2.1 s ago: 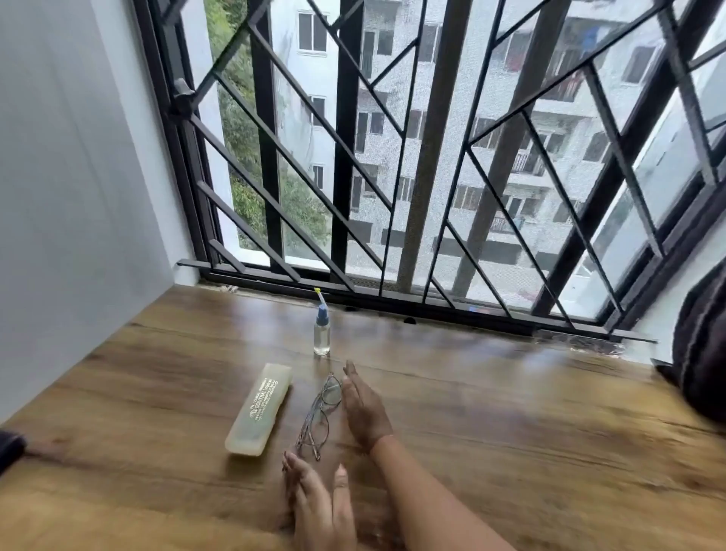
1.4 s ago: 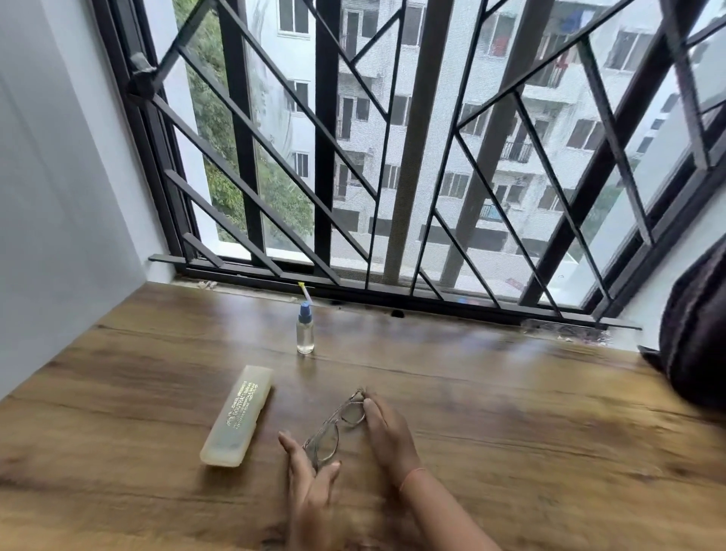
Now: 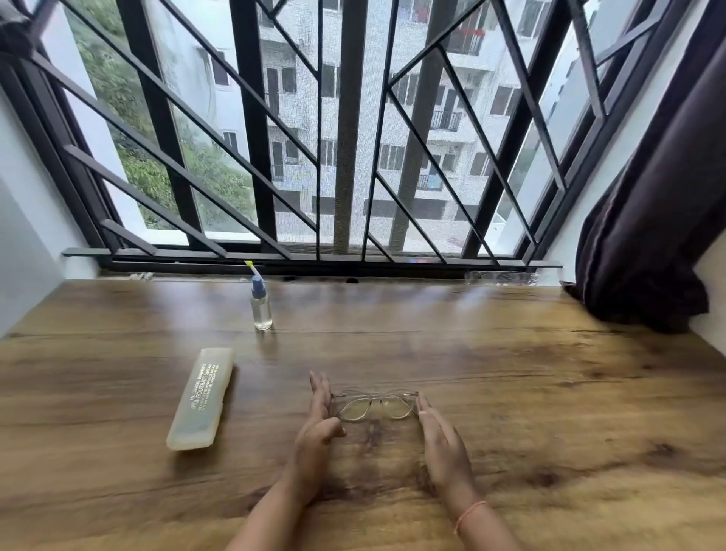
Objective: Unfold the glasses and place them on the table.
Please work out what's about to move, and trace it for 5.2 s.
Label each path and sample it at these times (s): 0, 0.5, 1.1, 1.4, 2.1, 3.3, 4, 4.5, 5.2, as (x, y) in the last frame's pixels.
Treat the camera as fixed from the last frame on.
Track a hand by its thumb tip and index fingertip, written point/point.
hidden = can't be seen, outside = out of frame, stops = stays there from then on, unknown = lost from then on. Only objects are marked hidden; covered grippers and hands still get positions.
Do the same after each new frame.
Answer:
wire-frame eyeglasses: (375, 406) (375, 405) (375, 405) (367, 405) (373, 399) (387, 415) (375, 410) (373, 416) (370, 416)
left hand: (337, 441)/(326, 376) (328, 441)/(321, 378) (326, 436)/(301, 373) (324, 432)/(296, 377) (321, 424)/(296, 377) (342, 419)/(351, 398) (329, 415)/(335, 402) (315, 418)/(335, 396) (314, 407)/(325, 392)
right hand: (420, 414)/(415, 394) (428, 415)/(420, 394) (415, 409)/(418, 388) (382, 412)/(380, 406) (383, 407)/(384, 407) (381, 418)/(386, 410) (416, 397)/(406, 380) (415, 408)/(406, 393) (413, 408)/(404, 396)

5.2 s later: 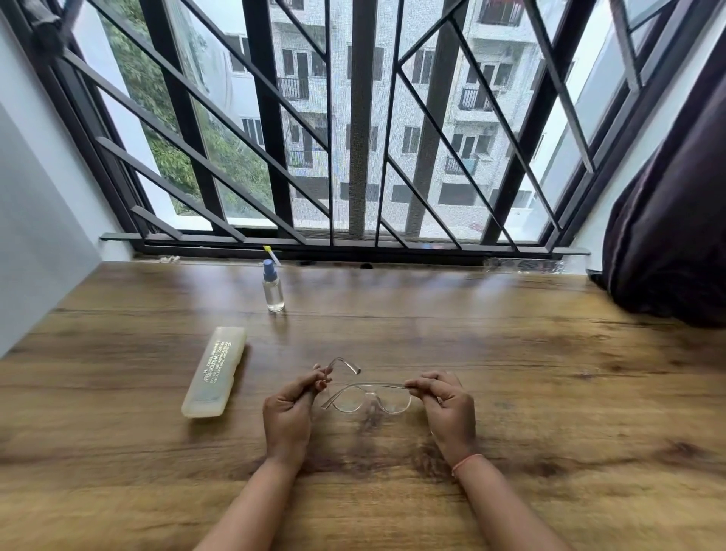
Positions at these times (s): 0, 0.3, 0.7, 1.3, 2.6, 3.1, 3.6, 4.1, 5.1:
wire-frame eyeglasses: (370, 396) (373, 396) (357, 393) (365, 389) (362, 394) (365, 389) (374, 365) (365, 359) (388, 378)
left hand: (318, 386)/(327, 371) (326, 388)/(329, 374) (320, 387)/(319, 371) (320, 388)/(315, 371) (316, 386)/(314, 369) (319, 388)/(315, 368) (364, 395)/(359, 377) (393, 380)/(397, 372) (340, 354)/(346, 352)
right hand: (414, 392)/(405, 380) (419, 390)/(408, 381) (362, 388)/(361, 376) (379, 359)/(378, 351) (416, 393)/(414, 376) (417, 381)/(418, 370) (408, 372)/(409, 360) (388, 387)/(386, 381) (432, 356)/(425, 344)

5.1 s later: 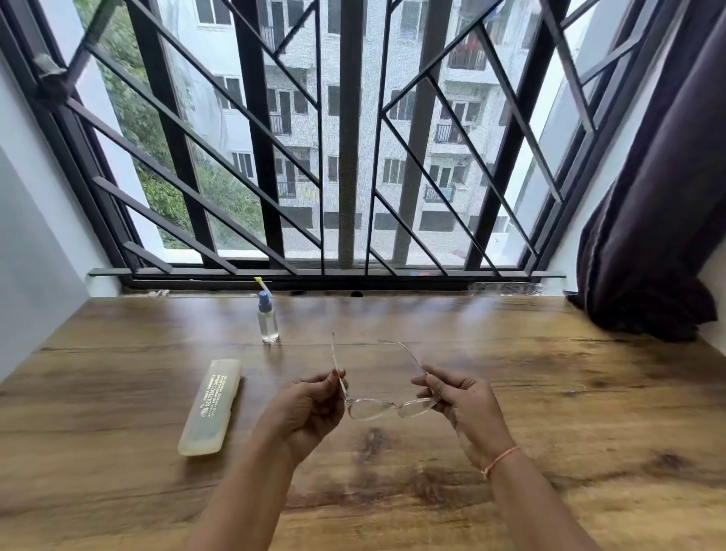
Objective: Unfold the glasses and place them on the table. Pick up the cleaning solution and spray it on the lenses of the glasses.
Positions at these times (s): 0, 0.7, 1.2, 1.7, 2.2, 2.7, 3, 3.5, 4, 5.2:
wire-frame eyeglasses: (390, 402) (372, 414) (372, 417) (370, 414) (370, 414) (370, 414) (370, 414) (370, 414) (370, 414) (373, 419)
clear spray bottle with blue cap: (268, 320) (268, 320) (268, 320) (268, 320) (266, 311) (294, 310) (421, 345) (480, 402) (487, 406) (491, 407)
left hand: (340, 382)/(345, 379) (327, 398)/(329, 395) (328, 398)/(331, 397) (295, 362)/(295, 366) (281, 313)/(265, 311) (306, 309)/(293, 305) (433, 355)/(427, 350) (487, 409)/(489, 401) (485, 414)/(485, 386) (324, 433)/(332, 409)
right hand: (427, 379)/(420, 368) (419, 402)/(414, 384) (418, 407)/(412, 390) (425, 395)/(424, 382) (435, 396)/(438, 380) (445, 392)/(447, 374) (468, 375)/(470, 354) (484, 413)/(486, 392) (487, 418)/(488, 397) (430, 432)/(415, 395)

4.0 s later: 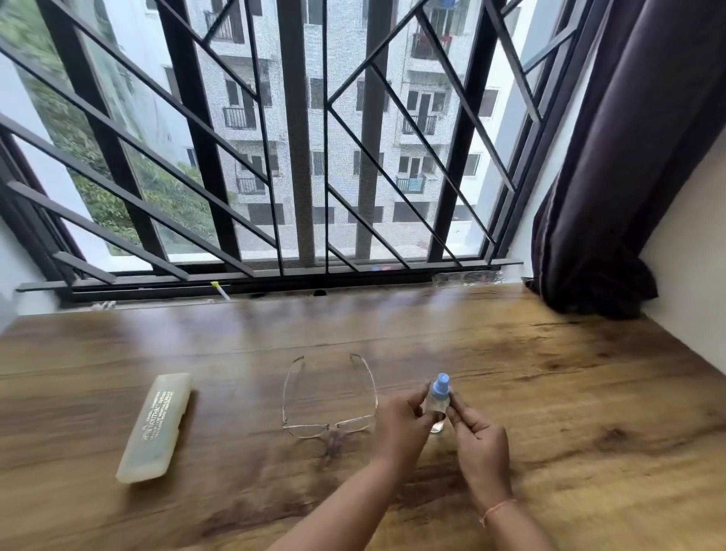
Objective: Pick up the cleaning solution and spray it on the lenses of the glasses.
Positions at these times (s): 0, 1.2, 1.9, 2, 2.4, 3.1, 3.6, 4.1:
wire-frame eyeglasses: (331, 423) (331, 423) (325, 362) (324, 355) stops
clear spray bottle with blue cap: (438, 403) (422, 414) (422, 414) (422, 414) (422, 414) (428, 413) (420, 416) (352, 404)
left hand: (442, 408)/(442, 380) (281, 443)/(290, 417) (272, 363)/(278, 350) (273, 358)/(278, 347) (273, 356)/(277, 352) (275, 358)/(280, 351) (271, 360)/(278, 351) (278, 359)/(283, 350)
right hand: (446, 411)/(446, 390) (391, 431)/(374, 394) (371, 360)/(370, 345) (369, 358)/(371, 340) (447, 376)/(494, 340) (420, 396)/(449, 362) (417, 377)/(384, 339) (363, 377)/(381, 326)

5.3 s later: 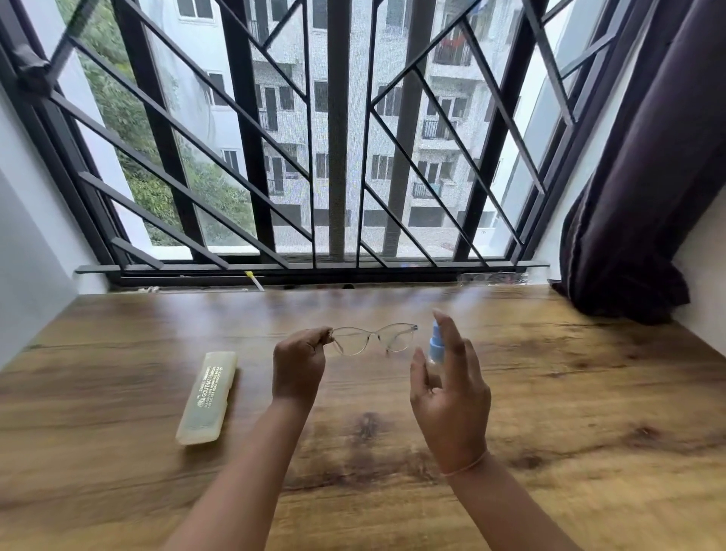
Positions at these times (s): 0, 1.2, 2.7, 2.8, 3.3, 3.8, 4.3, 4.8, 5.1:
wire-frame eyeglasses: (373, 337) (389, 260) (388, 275) (387, 275) (385, 280) (379, 305) (376, 373) (370, 407) (368, 410)
clear spray bottle with blue cap: (437, 354) (457, 310) (492, 388) (491, 387) (483, 386) stops
left hand: (325, 338)/(330, 334) (325, 256)/(333, 245) (328, 267)/(332, 257) (327, 267)/(331, 256) (328, 269)/(329, 260) (329, 294)/(333, 285) (327, 364)/(333, 349) (327, 403)/(331, 386) (331, 406)/(334, 391)
right hand: (421, 347)/(438, 311) (427, 291)/(455, 250) (474, 392)/(482, 363) (473, 391)/(482, 362) (478, 348)/(525, 318) (478, 296)/(435, 292) (443, 360)/(421, 357) (437, 387)/(417, 385) (437, 395)/(418, 389)

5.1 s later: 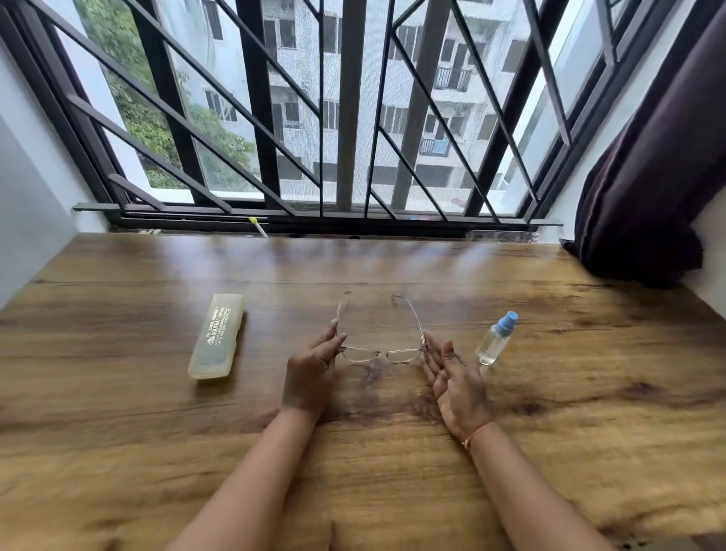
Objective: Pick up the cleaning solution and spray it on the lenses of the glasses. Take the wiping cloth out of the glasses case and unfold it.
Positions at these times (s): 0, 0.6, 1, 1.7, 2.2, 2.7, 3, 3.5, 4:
wire-frame eyeglasses: (381, 351) (348, 323) stops
left hand: (340, 349)/(342, 336) (264, 359)/(225, 332) (235, 374)/(145, 362) (228, 373)/(139, 361) (234, 372)/(150, 358) (236, 365)/(170, 337) (232, 364)/(153, 343) (235, 365)/(144, 346) (237, 366)/(140, 354)
right hand: (445, 342)/(426, 336) (393, 320)/(404, 293) (231, 333)/(199, 320) (225, 323)/(190, 326) (228, 328)/(195, 325) (231, 323)/(198, 322) (218, 302)/(189, 315) (199, 308)/(176, 322) (218, 311)/(230, 288)

